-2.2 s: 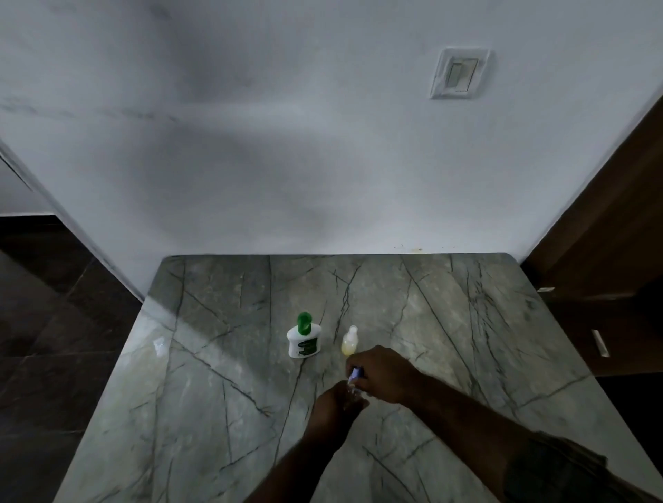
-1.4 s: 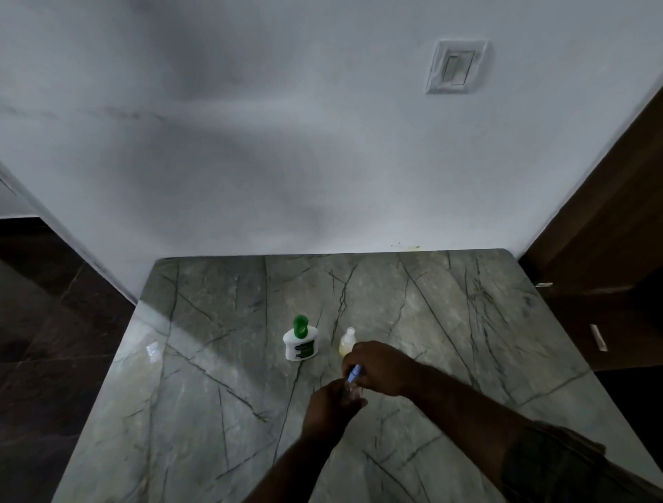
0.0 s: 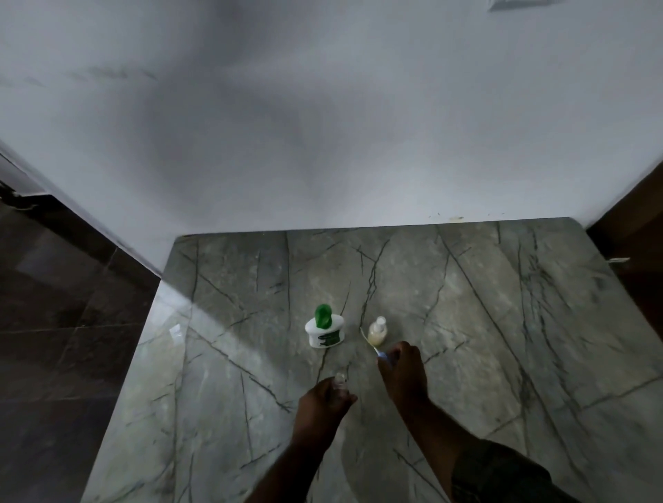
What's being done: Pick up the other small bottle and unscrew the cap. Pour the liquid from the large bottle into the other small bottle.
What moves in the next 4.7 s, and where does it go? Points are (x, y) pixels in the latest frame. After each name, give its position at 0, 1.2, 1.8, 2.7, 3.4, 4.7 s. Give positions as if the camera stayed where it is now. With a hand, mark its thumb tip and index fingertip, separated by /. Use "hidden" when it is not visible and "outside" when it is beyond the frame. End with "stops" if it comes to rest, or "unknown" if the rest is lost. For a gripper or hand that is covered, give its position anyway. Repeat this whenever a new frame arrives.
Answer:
small clear plastic bottle: (339, 386) (319, 341) stops
left hand: (348, 390)/(348, 398) (334, 342)/(326, 340) stops
right hand: (380, 357)/(392, 354) (321, 318)/(322, 308) (318, 319)/(322, 310) stops

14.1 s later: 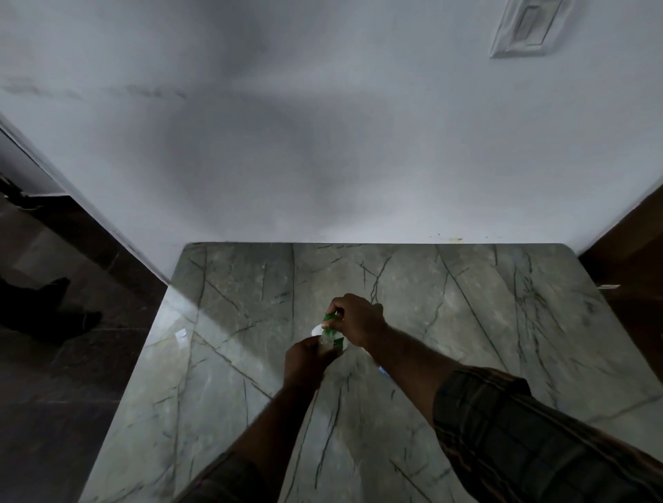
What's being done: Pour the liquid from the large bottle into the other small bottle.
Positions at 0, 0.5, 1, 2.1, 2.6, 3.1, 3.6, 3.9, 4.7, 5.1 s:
right hand: (322, 322)/(329, 316) (323, 321)/(329, 315) (323, 322)/(329, 316) (324, 317)/(332, 312) (324, 320)/(330, 311) (324, 321)/(330, 313) (323, 320)/(328, 311) (324, 321)/(326, 311) (424, 330)/(423, 329) (389, 373)/(399, 358)

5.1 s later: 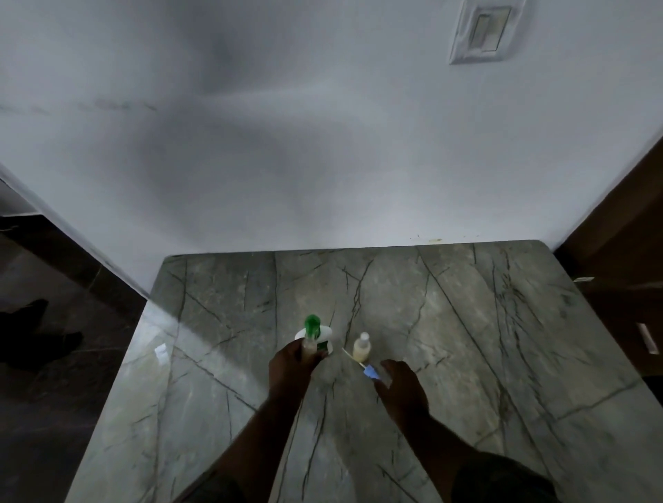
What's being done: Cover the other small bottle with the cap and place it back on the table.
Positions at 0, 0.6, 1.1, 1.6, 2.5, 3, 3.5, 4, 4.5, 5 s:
small clear plastic bottle: (309, 348) (307, 351) (308, 361) (324, 367) (337, 379) (343, 386) (345, 379) (350, 378) (361, 376) (388, 352)
blue pump cap with tube: (370, 372) (371, 379) (389, 376) (375, 340) (342, 363) (346, 371) (354, 360) (356, 362) (371, 360) (394, 341)
left hand: (326, 353)/(313, 341) (325, 357)/(315, 344) (327, 367)/(319, 359) (342, 375)/(328, 361) (355, 386)/(343, 370) (361, 391)/(354, 378) (365, 388)/(356, 369) (370, 388)/(364, 371) (382, 378)/(375, 360) (341, 395)/(333, 375)
right hand: (372, 376)/(382, 360) (371, 381)/(371, 381) (388, 384)/(386, 370) (374, 346)/(370, 337) (346, 367)/(335, 358) (344, 381)/(339, 363) (339, 364)/(360, 359) (344, 367)/(358, 357) (363, 367)/(372, 364) (388, 351)/(392, 347)

